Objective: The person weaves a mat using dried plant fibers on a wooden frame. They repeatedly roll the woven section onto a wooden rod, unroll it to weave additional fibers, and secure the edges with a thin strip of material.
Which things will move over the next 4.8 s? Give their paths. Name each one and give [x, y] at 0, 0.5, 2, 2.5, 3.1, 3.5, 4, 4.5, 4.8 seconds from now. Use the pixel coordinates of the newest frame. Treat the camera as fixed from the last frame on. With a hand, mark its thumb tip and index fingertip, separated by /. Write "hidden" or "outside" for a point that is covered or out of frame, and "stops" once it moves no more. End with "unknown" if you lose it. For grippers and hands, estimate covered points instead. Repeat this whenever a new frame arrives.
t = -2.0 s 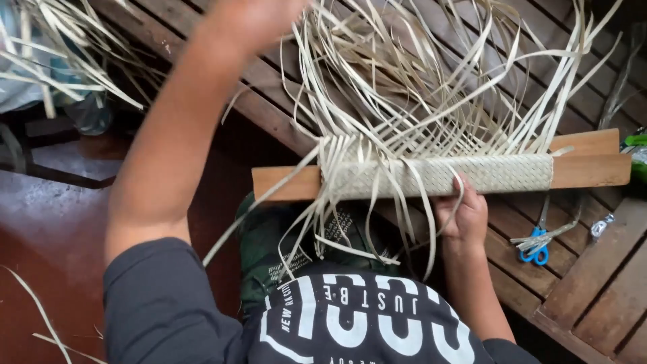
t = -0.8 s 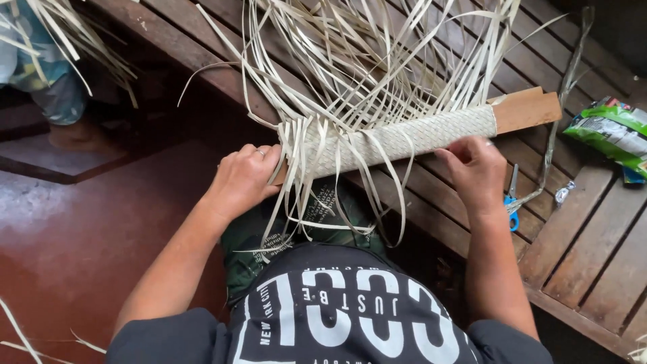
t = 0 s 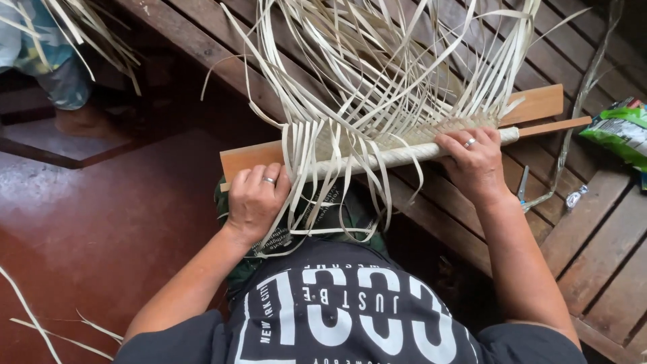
woven fiber mat with loose strands: [394, 133] [393, 146] [400, 160] stops
flat wooden slat: [404, 155] [408, 165] [414, 182] [410, 182] [414, 179] [408, 181] stops
left hand: [284, 171]/[285, 169] [276, 176]/[273, 181] [326, 199]/[311, 196] [322, 198]/[304, 194] [330, 176]/[316, 190] [316, 196]/[301, 203] [307, 214]/[293, 205] [307, 217]/[293, 208] [323, 205]/[316, 192]
right hand: [436, 156]/[436, 140] [444, 155]/[436, 152] [484, 177]/[501, 169] [477, 172]/[499, 172] [414, 197]/[413, 170] [410, 200]/[410, 164] stops

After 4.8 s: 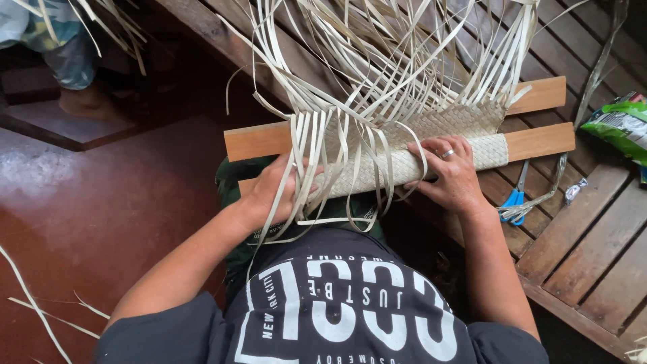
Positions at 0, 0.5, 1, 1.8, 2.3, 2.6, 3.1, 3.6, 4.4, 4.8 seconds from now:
woven fiber mat with loose strands: [399, 142] [398, 136] [399, 137] [398, 137] [400, 119] [401, 87] [408, 85] [412, 93] [415, 76] [414, 86]
flat wooden slat: [406, 165] [409, 163] [408, 164] [403, 164] [402, 143] [404, 114] [414, 117] [409, 141] [417, 137] [412, 151]
flat wooden slat: [396, 118] [396, 118] [396, 118] [396, 118] [390, 102] [391, 71] stops
left hand: [324, 185]/[317, 172] [282, 132]/[326, 134] [293, 176]/[299, 161] [299, 176]/[293, 164] [306, 153]/[291, 139] [304, 123]/[292, 98] [310, 131]/[303, 107] [326, 162]/[307, 134] [325, 145]/[325, 125] [311, 171]/[329, 147]
right hand: [407, 186]/[411, 147] [406, 185]/[411, 145] [405, 184]/[411, 146] [410, 182]/[414, 144] [417, 163]/[419, 126] [418, 137]/[421, 97] [430, 130]/[430, 112] [419, 158]/[425, 144] [425, 142]/[431, 129] [425, 163]/[428, 154]

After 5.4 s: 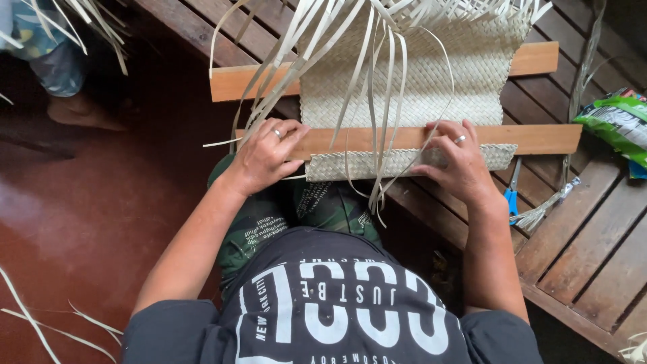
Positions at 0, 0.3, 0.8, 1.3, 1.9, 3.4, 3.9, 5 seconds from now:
woven fiber mat with loose strands: [406, 86] [409, 83] [408, 78] [412, 76] [410, 75] [406, 77] [403, 75] [397, 76]
flat wooden slat: [407, 141] [406, 126] [407, 124] [408, 122] [405, 121] stops
left hand: [302, 161]/[307, 130] [300, 149]/[306, 116] [308, 158]/[299, 121] [313, 149]/[325, 132] [313, 145]/[321, 125] [348, 131]/[360, 116] [350, 130]/[356, 117] [336, 130]/[331, 125]
right hand: [413, 171]/[426, 148] [436, 162]/[445, 143] [420, 101]/[431, 89] [427, 86]/[447, 87] [407, 128]/[416, 120] [410, 143]/[379, 111] [421, 142]/[430, 101] [438, 129]/[447, 112]

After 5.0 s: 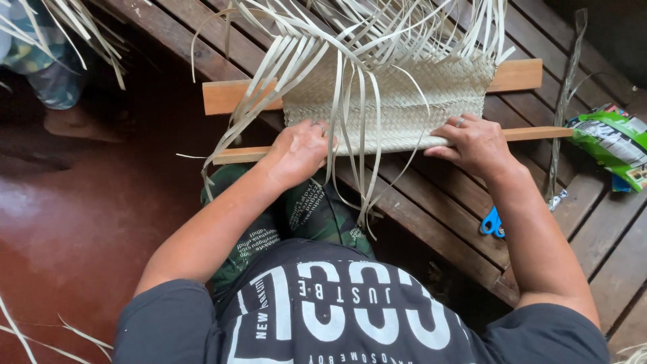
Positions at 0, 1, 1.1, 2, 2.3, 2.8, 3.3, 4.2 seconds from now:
woven fiber mat with loose strands: [386, 99] [393, 97] [395, 97] [390, 123] [388, 117] [385, 112] [388, 124] [388, 121]
flat wooden slat: [392, 145] [387, 127] [385, 126] [390, 146] [390, 133] [384, 124] [390, 146] [385, 137]
left hand: [329, 149]/[324, 145] [332, 140]/[326, 117] [335, 141]/[328, 122] [320, 169]/[321, 147] [323, 143]/[319, 131] [320, 118]/[305, 121] [330, 147]/[313, 146] [327, 159]/[320, 137]
right hand: [426, 150]/[435, 133] [422, 117]/[423, 104] [421, 115]/[421, 103] [410, 155]/[418, 130] [408, 134]/[421, 123] [412, 108]/[418, 110] [405, 151]/[427, 135] [384, 143]/[416, 131]

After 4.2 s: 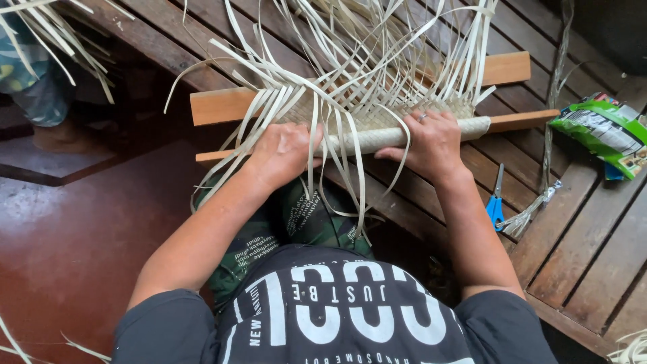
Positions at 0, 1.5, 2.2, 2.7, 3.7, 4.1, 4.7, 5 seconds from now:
woven fiber mat with loose strands: [379, 121] [376, 111] [376, 110] [396, 126] [383, 121] stops
flat wooden slat: [377, 138] [376, 122] [383, 119] [416, 128] [384, 147] [391, 168] [383, 163] [384, 164]
left hand: [320, 163]/[312, 142] [326, 157]/[325, 117] [339, 156]/[324, 141] [346, 181]/[331, 160] [343, 158]/[330, 153] [340, 169]/[345, 165] [331, 184]/[318, 157] [289, 190]/[285, 155]
right hand: [376, 145]/[407, 130] [384, 126]/[403, 106] [395, 136]/[385, 138] [403, 141]/[403, 135] [399, 171]/[400, 126] [412, 177]/[410, 164] [386, 179]/[393, 150] [396, 160]/[424, 120]

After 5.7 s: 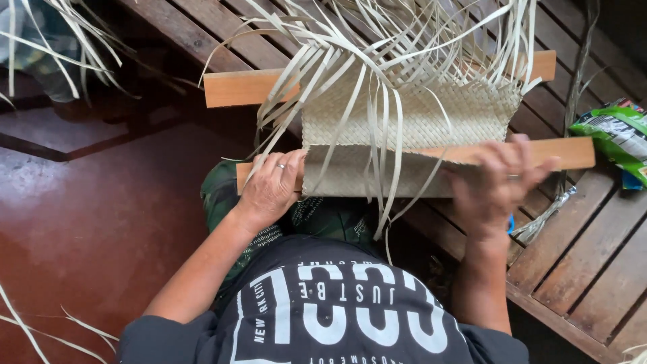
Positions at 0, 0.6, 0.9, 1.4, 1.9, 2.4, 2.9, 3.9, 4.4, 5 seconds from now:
woven fiber mat with loose strands: [406, 126] [416, 138] [421, 125] [414, 110] [413, 115] [404, 116] [404, 120] [402, 109] stops
flat wooden slat: [414, 167] [391, 182] [400, 168] [398, 156] [397, 162] [395, 167] [399, 161] stops
left hand: [290, 181]/[301, 152] [283, 185]/[304, 157] [283, 166]/[301, 142] [286, 159]/[298, 137] [322, 176]/[294, 164] [310, 189]/[296, 160] [283, 147]/[316, 140] [321, 176]/[309, 139] [321, 157]/[324, 153] [341, 172]/[351, 146]
right hand: [461, 163]/[479, 169] [496, 149]/[500, 137] [491, 123]/[501, 109] [491, 101]/[501, 90] [488, 105]/[498, 92] [516, 176]/[511, 177] [489, 201]/[477, 188] [485, 159]/[492, 156] [482, 142]/[501, 154] [444, 160]/[451, 151]

